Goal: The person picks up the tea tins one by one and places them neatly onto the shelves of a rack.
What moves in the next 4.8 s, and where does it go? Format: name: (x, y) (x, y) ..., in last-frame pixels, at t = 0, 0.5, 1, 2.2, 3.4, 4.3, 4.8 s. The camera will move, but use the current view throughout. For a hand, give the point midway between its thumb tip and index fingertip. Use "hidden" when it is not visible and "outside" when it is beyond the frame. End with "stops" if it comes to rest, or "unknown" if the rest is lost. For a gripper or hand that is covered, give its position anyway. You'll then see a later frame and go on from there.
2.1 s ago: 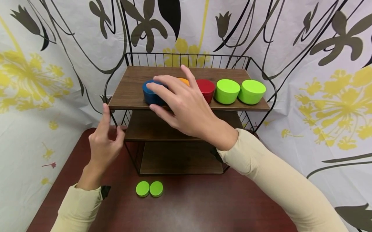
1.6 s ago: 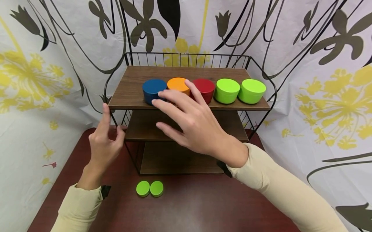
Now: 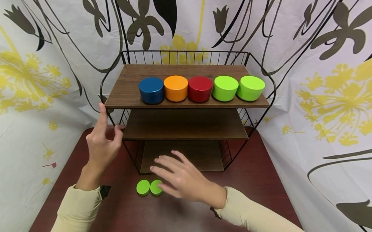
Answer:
right hand: (157, 178) (158, 182) (157, 188) (155, 198) (158, 192) stops

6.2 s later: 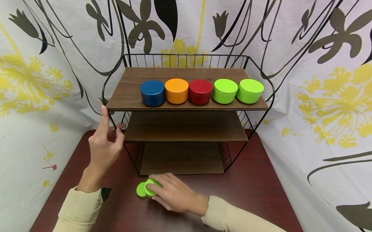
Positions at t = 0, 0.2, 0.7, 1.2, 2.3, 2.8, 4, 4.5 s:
lime green round tea tin: (153, 188) (153, 187) (152, 185) (150, 180) (139, 159) (134, 151) (123, 113) (123, 98)
right hand: (152, 193) (153, 193) (152, 191) (149, 186) (139, 166) (134, 157) (122, 117) (121, 100)

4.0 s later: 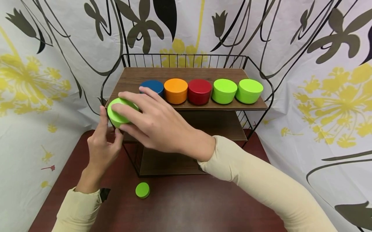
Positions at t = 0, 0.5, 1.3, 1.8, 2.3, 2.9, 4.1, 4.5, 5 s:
lime green round tea tin: (122, 113) (122, 98) (123, 91) (127, 91) (128, 92) stops
right hand: (121, 118) (120, 100) (119, 91) (122, 90) (125, 91) (125, 89) (138, 150) (139, 170) (140, 187)

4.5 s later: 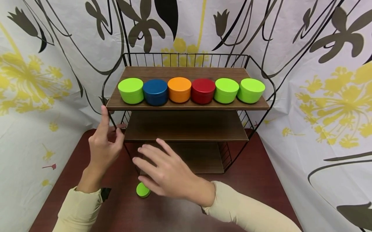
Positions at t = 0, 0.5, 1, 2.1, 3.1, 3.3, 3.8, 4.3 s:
lime green round tea tin: (143, 190) (143, 190) (143, 190) (143, 190) (143, 190) (143, 188) (144, 190) (148, 197)
right hand: (140, 169) (140, 186) (141, 196) (143, 198) (143, 197) (143, 197) (144, 196) (148, 201)

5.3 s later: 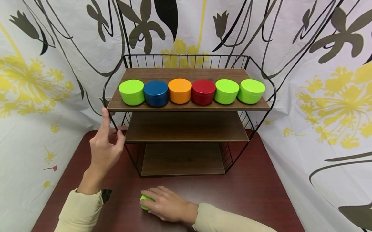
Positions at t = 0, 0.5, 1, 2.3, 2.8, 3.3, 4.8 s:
lime green round tea tin: (148, 202) (147, 205) (149, 205) (160, 178) (170, 158) (182, 142) (249, 67)
right hand: (148, 207) (147, 211) (149, 211) (159, 185) (169, 164) (178, 148) (250, 62)

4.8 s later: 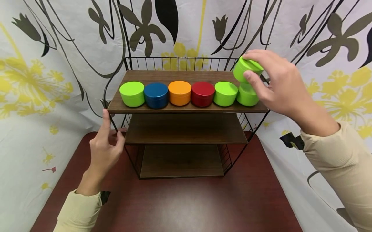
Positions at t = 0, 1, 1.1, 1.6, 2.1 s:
lime green round tea tin: (248, 70) (249, 73) (248, 74) (245, 78) (244, 80)
right hand: (248, 65) (247, 67) (246, 67) (242, 70) (241, 72)

